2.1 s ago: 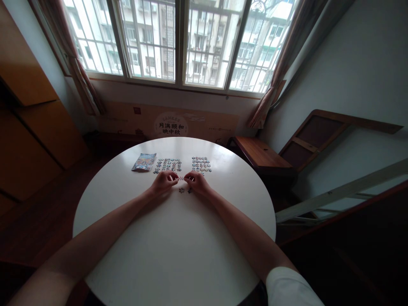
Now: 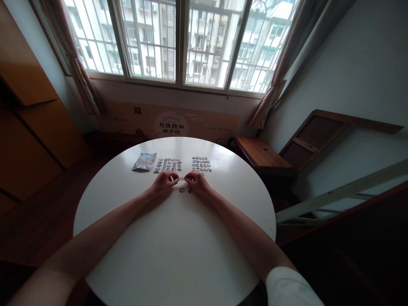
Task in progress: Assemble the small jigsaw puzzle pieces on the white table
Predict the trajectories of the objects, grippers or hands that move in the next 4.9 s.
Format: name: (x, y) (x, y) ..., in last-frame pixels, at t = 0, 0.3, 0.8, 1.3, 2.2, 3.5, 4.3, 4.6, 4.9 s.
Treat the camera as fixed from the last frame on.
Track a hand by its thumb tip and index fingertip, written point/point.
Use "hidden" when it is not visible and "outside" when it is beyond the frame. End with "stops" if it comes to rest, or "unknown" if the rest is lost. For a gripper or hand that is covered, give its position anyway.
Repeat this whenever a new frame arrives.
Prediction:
small pinkish jigsaw piece: (182, 178) (182, 179) (183, 180) (183, 181) (196, 170) (207, 174) stops
left hand: (179, 180)/(179, 181) (180, 181)/(180, 181) (182, 183)/(175, 184) stops
right hand: (185, 179)/(184, 180) (185, 179)/(184, 180) (187, 179)/(183, 180) (187, 180)/(182, 180) (195, 169)/(195, 170) (207, 174)/(207, 173) (206, 173)/(206, 173) (207, 172)/(207, 172) (200, 173)/(199, 173)

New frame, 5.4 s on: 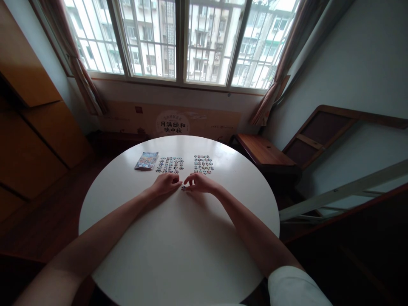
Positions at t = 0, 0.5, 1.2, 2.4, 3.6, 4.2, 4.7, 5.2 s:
small dark patterned jigsaw piece: (184, 188) (184, 187) (184, 187) (186, 179) (187, 178) (185, 175) stops
left hand: (182, 182)/(176, 185) (181, 182)/(177, 185) (181, 182)/(176, 185) (182, 179)/(182, 180) (184, 181)/(186, 178) (183, 178)/(184, 173) stops
right hand: (187, 190)/(184, 186) (186, 190)/(183, 188) (185, 190)/(184, 187) (188, 182)/(187, 180) (188, 180)/(187, 179) (188, 176)/(186, 176) stops

